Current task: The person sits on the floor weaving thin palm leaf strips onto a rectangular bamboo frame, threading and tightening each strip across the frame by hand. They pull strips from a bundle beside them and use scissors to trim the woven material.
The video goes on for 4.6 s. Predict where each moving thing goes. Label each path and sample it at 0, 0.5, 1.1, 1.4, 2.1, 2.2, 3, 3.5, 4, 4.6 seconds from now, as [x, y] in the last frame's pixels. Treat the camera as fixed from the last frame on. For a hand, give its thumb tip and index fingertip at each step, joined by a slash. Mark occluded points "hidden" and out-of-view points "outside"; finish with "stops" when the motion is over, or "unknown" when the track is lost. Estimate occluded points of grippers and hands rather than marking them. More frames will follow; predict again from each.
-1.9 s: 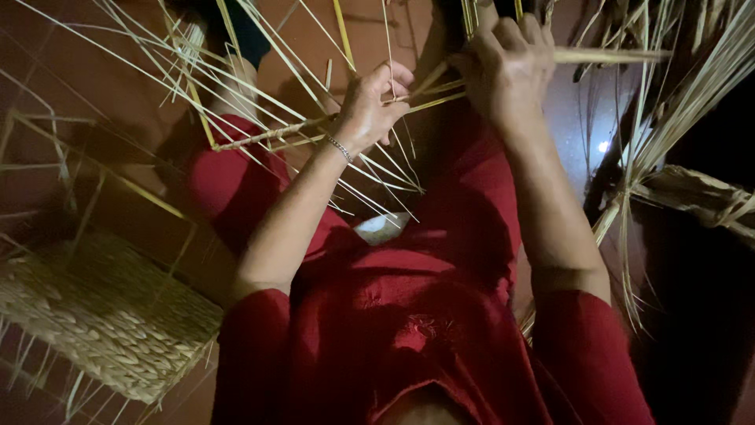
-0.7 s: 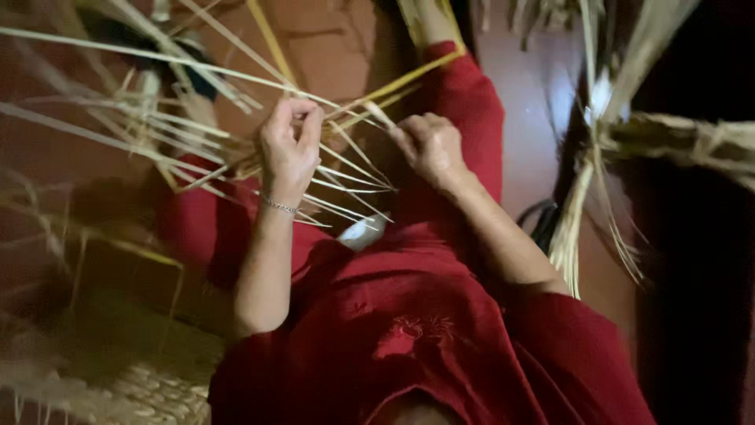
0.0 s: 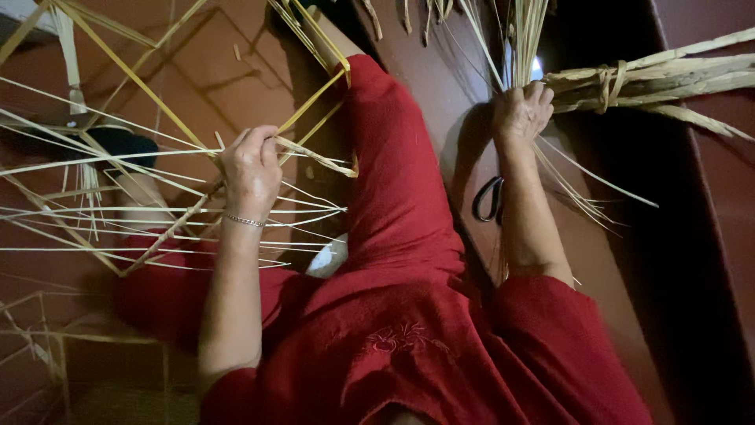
rectangular bamboo frame: [177, 124] [168, 125] [168, 125] [168, 125] [168, 125] [168, 125] [197, 126] [202, 126] [208, 137] [213, 140]
flat tan binding strip: [324, 161] [324, 161] [324, 161] [324, 161] [324, 161] [292, 141] [300, 139] [257, 118] [271, 122] [283, 125]
small bunch of pale palm strips: [501, 77] [408, 86] [481, 69] [458, 64] [443, 85] stops
thin pale palm strip: [130, 156] [107, 148] [107, 148] [107, 148] [107, 148] [107, 148] [107, 148] [107, 148] hidden hidden
thin pale palm strip: hidden [383, 75] [201, 94] [174, 103] [116, 143] [25, 150] [243, 84] [247, 94] [267, 106] [273, 110]
left hand: [271, 135]/[274, 127] [388, 140]/[386, 130] [174, 90]/[178, 84] [113, 94]/[124, 90] [95, 137]/[94, 113] [40, 150]/[22, 124] [256, 95]/[259, 102] [269, 112]/[261, 106] [285, 121]/[270, 102] [289, 118]/[284, 107]
right hand: [496, 84]/[507, 85] [437, 145]/[440, 144] [487, 102]/[493, 103] [451, 121]/[444, 102] [342, 123]/[334, 106] [329, 138]/[327, 120] [336, 139]/[345, 145] [310, 111]/[317, 121] unknown

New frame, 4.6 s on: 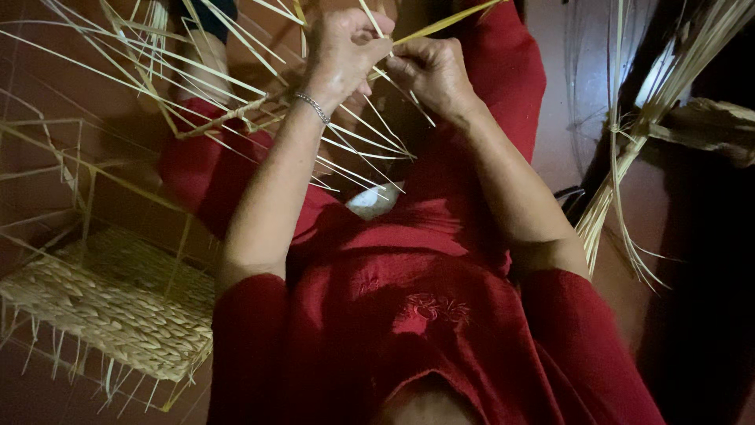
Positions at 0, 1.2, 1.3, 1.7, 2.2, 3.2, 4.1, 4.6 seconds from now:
rectangular bamboo frame: [301, 35] [298, 15] [296, 14] [296, 14] [288, 13] [288, 8] [283, 3] outside
flat tan binding strip: [399, 53] [388, 60] [383, 64] [399, 55] [375, 76] [463, 40] [406, 24] [406, 20]
thin pale palm strip: [375, 26] outside outside outside outside outside outside outside
left hand: [388, 42]/[388, 27] [387, 27]/[383, 30] [390, 25]/[386, 28] [388, 33]/[396, 19] [384, 25]/[386, 21] [388, 38]/[386, 18] [394, 31]/outside [396, 39]/[401, 26]
right hand: [391, 61]/[390, 51] [383, 72]/[379, 62] [382, 75]/[380, 68] [404, 65]/[405, 69] [370, 84]/[373, 91] outside [447, 24]/[428, 40] outside

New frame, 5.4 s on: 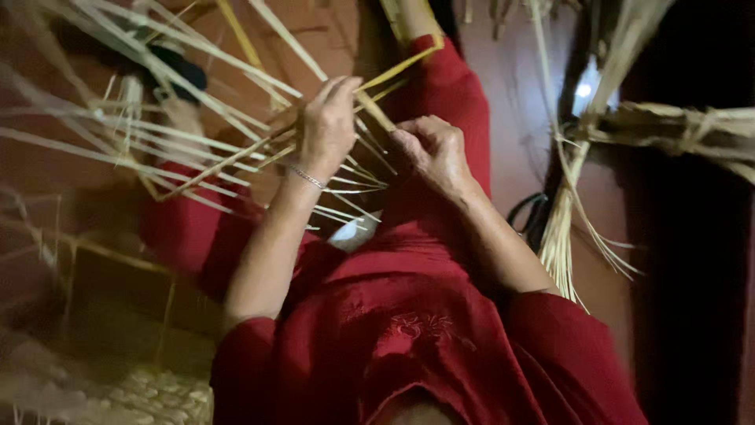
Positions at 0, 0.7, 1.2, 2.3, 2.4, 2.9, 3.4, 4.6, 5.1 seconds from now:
rectangular bamboo frame: [265, 77] [257, 63] [252, 69] [252, 69] [252, 69] [252, 69] [252, 69] [254, 72] [269, 89]
flat tan binding strip: [380, 116] [394, 121] [394, 121] [394, 121] [394, 121] [394, 121] [394, 121] [406, 115] [412, 118]
small bunch of pale palm strips: [553, 106] [549, 87] [456, 100] [558, 104] stops
thin pale palm strip: hidden hidden [415, 69] [198, 76] [201, 78] [209, 91] [251, 90] [322, 35] [291, 42]
left hand: [343, 97]/[353, 83] [361, 88]/[367, 81] [446, 122]/[446, 126] [93, 57]/[108, 47] [91, 62]/[105, 50] [56, 63]/[70, 53] [150, 81]/[174, 55] [333, 41]/[337, 40] [303, 47]/[316, 39]
right hand: [402, 133]/[405, 127] [532, 118]/[532, 120] [479, 155]/[476, 153] [454, 128]/[444, 112] [448, 128]/[440, 114] [446, 142]/[466, 119] [415, 158]/[413, 157] [417, 115]/[416, 130] [424, 118]/[420, 130]

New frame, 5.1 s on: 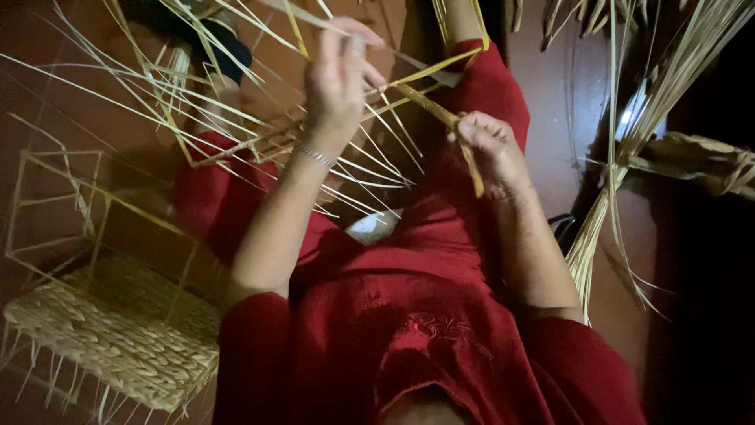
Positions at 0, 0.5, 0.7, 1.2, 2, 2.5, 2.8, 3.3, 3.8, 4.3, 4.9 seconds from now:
flat tan binding strip: [452, 122] [429, 151] [424, 148] [422, 152] [416, 101] [430, 118] [431, 122] [427, 123] [431, 121] [431, 119] [450, 88]
thin pale palm strip: [342, 31] [422, 104] [416, 94] [424, 93] [372, 89] [362, 205] [177, 101] [382, 40] [375, 54] stops
left hand: [353, 38]/[367, 31] [401, 153]/[400, 157] [414, 154]/[412, 154] [415, 164]/[411, 166] [381, 168]/[381, 169] [357, 135]/[369, 137] [118, 81]/[165, 80] [388, 35]/[391, 30] [355, 20]/[357, 13] [380, 41]/[382, 49] [392, 77]/[388, 64]
right hand: [462, 123]/[455, 135] [434, 165]/[435, 162] [429, 162]/[430, 161] [432, 166]/[432, 166] [481, 112]/[491, 112] [436, 133]/[432, 140] [440, 133]/[441, 137] [433, 139]/[436, 140] [439, 134]/[441, 136] [444, 131]/[444, 134] [454, 38]/[434, 41]

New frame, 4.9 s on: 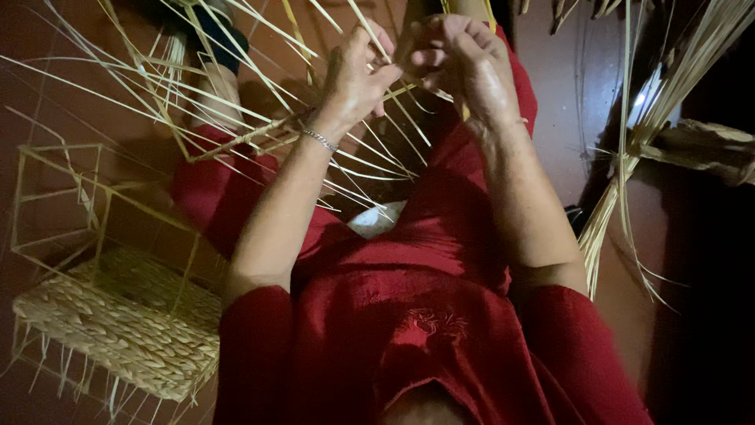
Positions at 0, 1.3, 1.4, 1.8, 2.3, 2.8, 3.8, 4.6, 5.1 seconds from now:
rectangular bamboo frame: [304, 56] [302, 57] [302, 55] [300, 55] [300, 53] [302, 54] [302, 53] [308, 50] [305, 34]
flat tan binding strip: [448, 71] [459, 86] [460, 87] [439, 87] [459, 83] [450, 78] [431, 101] [485, 136] [485, 136]
small bunch of pale palm strips: [623, 112] [623, 112] [623, 112] [623, 112] [623, 112] [623, 112] [623, 112] [623, 112] [604, 79]
thin pale palm strip: [372, 33] [374, 31] [368, 29] [367, 29] [372, 28] [401, 23] [396, 22] [363, 14] [351, 9]
left hand: [391, 61]/[386, 47] [398, 68]/[402, 72] [398, 70]/[402, 67] [392, 70]/[395, 51] [409, 77]/[403, 52] [405, 73]/[412, 70] [408, 68]/[415, 61] [401, 77]/[398, 55] [395, 71]/[377, 32]
right hand: [455, 17]/[434, 20] [422, 97]/[426, 93] [416, 101]/[422, 98] [413, 104]/[414, 106] [460, 48]/[443, 43] [465, 46]/[444, 58] [459, 19]/[433, 44] [523, 99]/[531, 95] [589, 109]/[594, 99]

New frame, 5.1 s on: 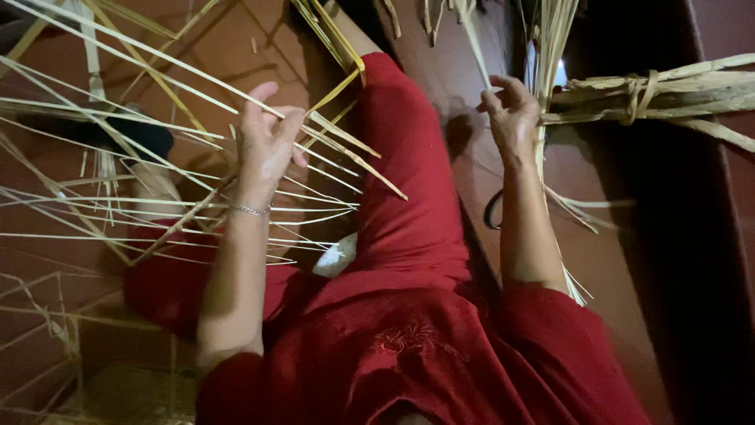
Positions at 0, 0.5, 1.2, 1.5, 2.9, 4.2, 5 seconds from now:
rectangular bamboo frame: [183, 112] [173, 122] [173, 122] [173, 122] [173, 122] [210, 128] [209, 128]
flat tan binding strip: [354, 151] [354, 151] [354, 151] [354, 151] [326, 135] [316, 140] [311, 128]
small bunch of pale palm strips: [481, 65] [400, 85] [466, 67] [496, 67] [488, 87] stops
thin pale palm strip: [212, 80] [221, 95] stops
thin pale palm strip: hidden hidden [221, 119] [139, 152] [132, 95] [283, 75] [291, 77]
left hand: [298, 114]/[272, 86] [382, 152]/[380, 140] [182, 115]/[187, 106] [44, 158]/[53, 145] [131, 98]/[98, 88] [310, 100]/[305, 87] [314, 97]/[317, 107]
right hand: [487, 92]/[488, 83] [437, 130]/[435, 125] [482, 95]/[481, 95] [515, 91]/[523, 66] [360, 131]/[359, 124] [348, 47]/[326, 66] [342, 122]/[345, 120]

